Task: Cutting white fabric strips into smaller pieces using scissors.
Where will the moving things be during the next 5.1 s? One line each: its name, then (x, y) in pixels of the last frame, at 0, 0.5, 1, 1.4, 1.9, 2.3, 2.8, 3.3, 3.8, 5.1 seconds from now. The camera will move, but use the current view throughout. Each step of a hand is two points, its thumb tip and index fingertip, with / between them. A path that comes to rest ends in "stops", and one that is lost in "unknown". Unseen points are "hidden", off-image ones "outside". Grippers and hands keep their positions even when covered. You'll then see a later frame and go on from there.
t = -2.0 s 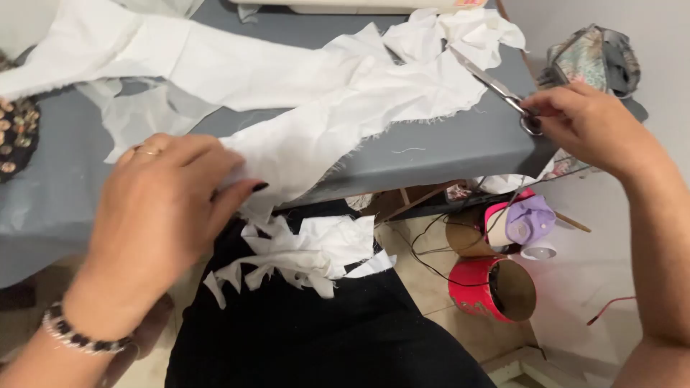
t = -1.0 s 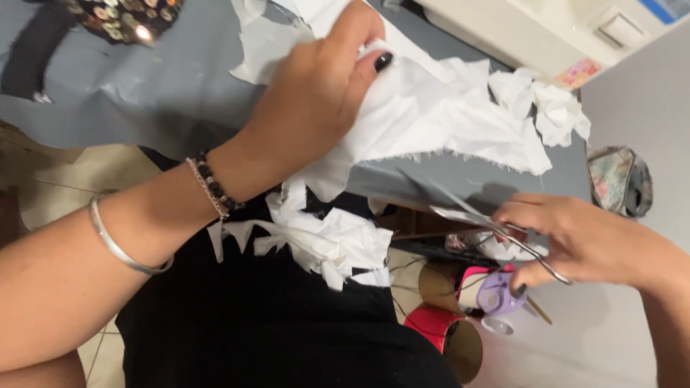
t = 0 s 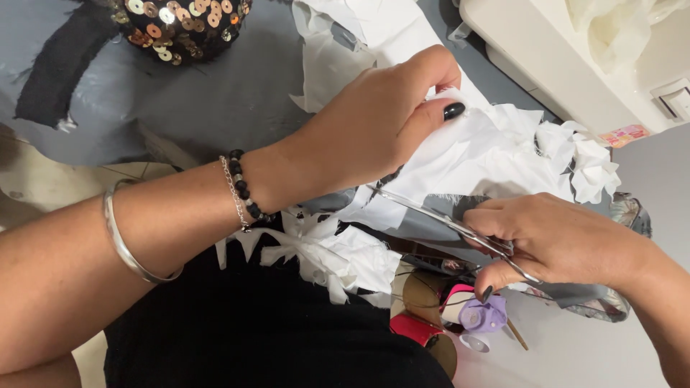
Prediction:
metal scissors: (461, 228) (461, 229) (461, 234) (454, 234) (453, 235) (468, 220) (490, 191) (492, 189) (583, 142) outside
frayed white fabric strip: (431, 162) (433, 167) (437, 168) (432, 168) (433, 168) (433, 176) (436, 172) (442, 194) (491, 205) outside
left hand: (448, 108)/(439, 104) (452, 114)/(442, 112) (456, 108)/(451, 102) (459, 112)/(443, 110) (462, 105)/(442, 110) (464, 113)/(459, 87) (455, 160)/(382, 149) (455, 187)/(383, 179) (478, 226)/(520, 212) outside
right hand: (480, 286)/(496, 253) (475, 284)/(499, 251) (488, 305)/(492, 260) (476, 303)/(481, 257) (467, 300)/(494, 258) (495, 294)/(504, 253) (561, 274)/(504, 247) (519, 280)/(502, 245) (505, 180)/(507, 171) outside

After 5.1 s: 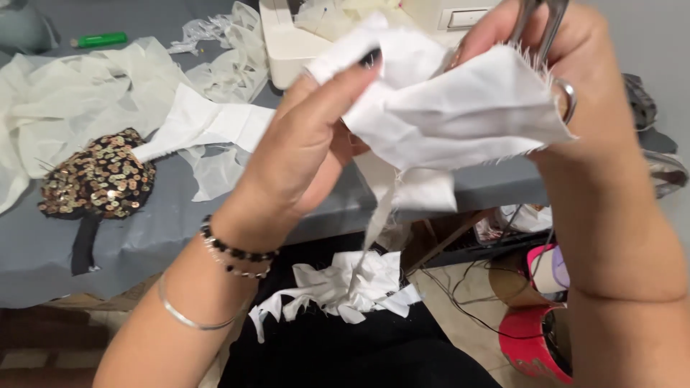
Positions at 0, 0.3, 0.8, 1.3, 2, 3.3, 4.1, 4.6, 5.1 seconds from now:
metal scissors: (536, 27) (466, 179) (447, 234) (446, 253) (463, 243) (408, 283) (407, 281) (407, 284) (404, 288)
frayed white fabric strip: (431, 113) (360, 211) (344, 221) (343, 221) (343, 200) (346, 193) stops
left hand: (374, 66)/(401, 65) (344, 205)/(357, 186) (352, 275)/(316, 231) (369, 285)/(356, 244) (360, 247)/(353, 186) (356, 235)/(344, 166) (354, 234)/(344, 164) (353, 236)/(341, 165) (360, 245)/(348, 171)
right hand: (472, 69)/(461, 72) (419, 236)/(416, 228) (420, 273)/(402, 267) (398, 291)/(408, 268) (431, 281)/(427, 273) (407, 331)/(409, 312) (410, 331)/(412, 313) (407, 339)/(417, 318) (411, 342)/(409, 319)

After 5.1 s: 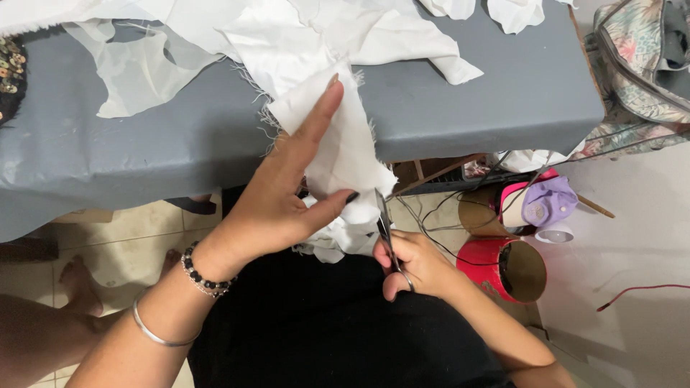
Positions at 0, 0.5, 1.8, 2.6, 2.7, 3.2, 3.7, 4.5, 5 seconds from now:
metal scissors: (387, 234) (387, 232) (384, 224) (379, 216) (379, 214) (379, 215) (384, 226) (385, 202) (391, 217)
frayed white fabric strip: (329, 121) (328, 128) (324, 127) (319, 122) (322, 126) (320, 125) (317, 119) (322, 117) (318, 107)
left hand: (345, 193)/(337, 90) (349, 204)/(344, 110) (350, 219)/(354, 131) (346, 223)/(353, 134) (347, 232)/(359, 148) (346, 233)/(352, 150) (352, 209)/(358, 140) (354, 193)/(366, 127) (358, 200)/(364, 140)
right hand: (391, 294)/(389, 265) (396, 288)/(384, 258) (390, 283)/(379, 255) (383, 277)/(379, 252) (382, 276)/(364, 237) (371, 276)/(384, 255) (377, 275)/(393, 259) (381, 244)/(394, 238) (381, 268)/(393, 250)

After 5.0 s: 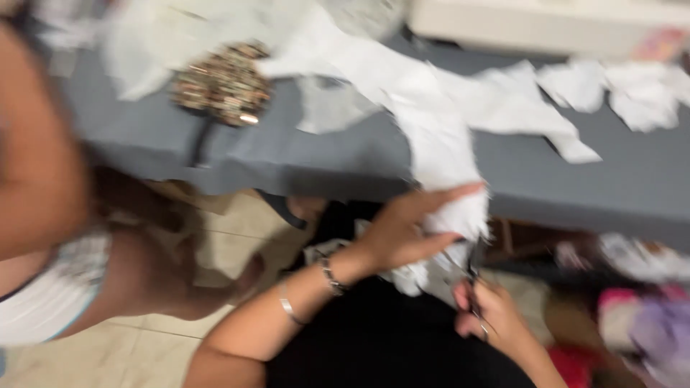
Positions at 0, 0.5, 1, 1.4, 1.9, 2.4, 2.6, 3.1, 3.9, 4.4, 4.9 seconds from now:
frayed white fabric strip: (442, 156) (446, 167) (447, 162) (446, 163) (449, 164) (449, 170) (449, 170) (450, 171) (470, 181) stops
left hand: (456, 236)/(473, 189) (452, 245)/(476, 189) (456, 248)/(477, 193) (455, 246)/(473, 191) (456, 250)/(477, 194) (456, 263)/(477, 206) (455, 261)/(474, 206) (458, 229)/(472, 191) (475, 241)/(497, 188) (469, 240)/(494, 186) (468, 250)/(492, 199)
right hand: (451, 320)/(467, 308) (468, 332)/(463, 309) (461, 320)/(464, 304) (460, 322)/(464, 309) (463, 327)/(462, 308) (460, 318)/(463, 305) (460, 319)/(463, 308) (456, 331)/(468, 318) (469, 324)/(470, 305) (457, 325)/(470, 313) (465, 321)/(466, 305)

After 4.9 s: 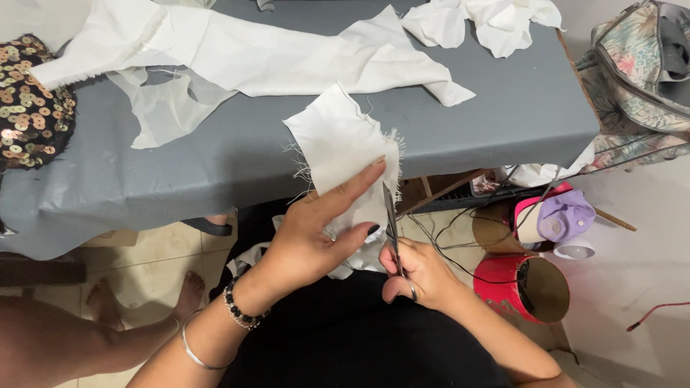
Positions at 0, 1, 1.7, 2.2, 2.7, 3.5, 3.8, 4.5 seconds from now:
metal scissors: (392, 234) (392, 239) (393, 229) (395, 226) (393, 223) (398, 211) (392, 224) (392, 220)
frayed white fabric strip: (347, 156) (361, 159) (359, 157) (369, 173) (361, 161) (352, 151) (362, 154) (357, 149)
left hand: (369, 228)/(379, 168) (367, 198)/(357, 120) (364, 200)/(359, 122) (374, 218)/(375, 141) (371, 215)/(368, 137) (356, 195)/(353, 113) (370, 196)/(361, 128) (366, 196)/(362, 129)
right hand: (392, 292)/(393, 270) (385, 299)/(396, 274) (385, 289)/(395, 265) (395, 291)/(391, 258) (381, 287)/(394, 263) (384, 264)/(399, 251) (388, 288)/(389, 257) (384, 284)/(393, 258)

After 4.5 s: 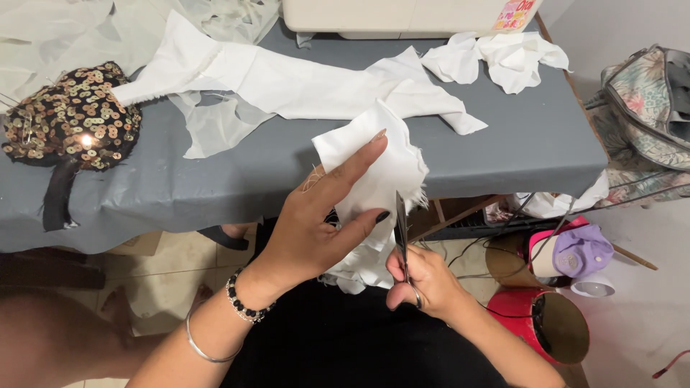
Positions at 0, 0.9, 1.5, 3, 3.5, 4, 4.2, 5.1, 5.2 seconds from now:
metal scissors: (402, 239) (402, 237) (404, 235) (400, 232) (399, 232) (381, 276) (385, 275) (392, 239) (384, 244)
frayed white fabric strip: (372, 167) (379, 181) (383, 196) (373, 208) (368, 229) (336, 282) (337, 285) (318, 223) (203, 213)
left hand: (378, 211)/(378, 149) (383, 230)/(388, 165) (387, 245)/(390, 179) (383, 233)/(384, 184) (374, 253)/(384, 207) (346, 291)/(346, 249) (348, 291)/(345, 250) (334, 286)/(274, 193) (236, 225)/(206, 201)
right hand: (392, 300)/(402, 277) (394, 300)/(404, 277) (404, 303)/(399, 274) (388, 293)/(400, 273) (397, 300)/(401, 276) (392, 326)/(401, 312) (393, 317)/(402, 314) (364, 292)/(363, 258) (359, 288)/(364, 274)

